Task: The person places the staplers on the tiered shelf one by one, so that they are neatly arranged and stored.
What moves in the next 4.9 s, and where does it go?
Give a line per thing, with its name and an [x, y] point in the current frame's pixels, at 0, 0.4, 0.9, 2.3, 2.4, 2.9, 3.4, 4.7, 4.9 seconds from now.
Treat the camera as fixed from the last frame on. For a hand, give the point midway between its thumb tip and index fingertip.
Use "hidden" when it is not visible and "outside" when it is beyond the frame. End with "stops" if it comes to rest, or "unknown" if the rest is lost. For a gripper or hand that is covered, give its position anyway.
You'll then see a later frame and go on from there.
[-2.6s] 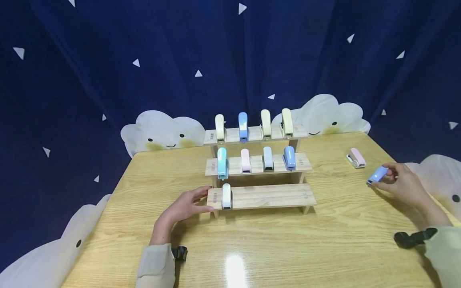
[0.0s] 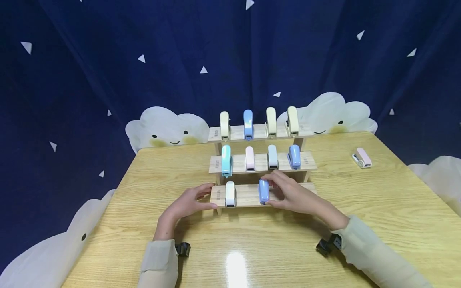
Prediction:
pink and white mini stapler: [362, 158] [362, 158] [362, 158] [362, 158] [362, 158] [362, 156] [363, 157] [346, 163] [337, 169]
right hand: [265, 191] [265, 190] [271, 186] [364, 156] [365, 157] [364, 158] [363, 159] [348, 167] [337, 173]

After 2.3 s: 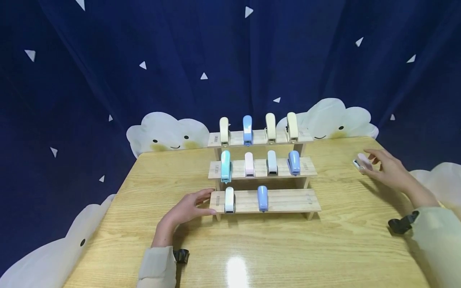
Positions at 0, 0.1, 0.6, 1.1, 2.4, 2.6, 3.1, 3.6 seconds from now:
pink and white mini stapler: [363, 163] [363, 163] [362, 163] [363, 163] [343, 171] [332, 177] [305, 191] [294, 197]
right hand: [365, 161] [366, 162] [364, 163] [364, 165] [349, 172] [337, 179] [308, 192] [295, 198]

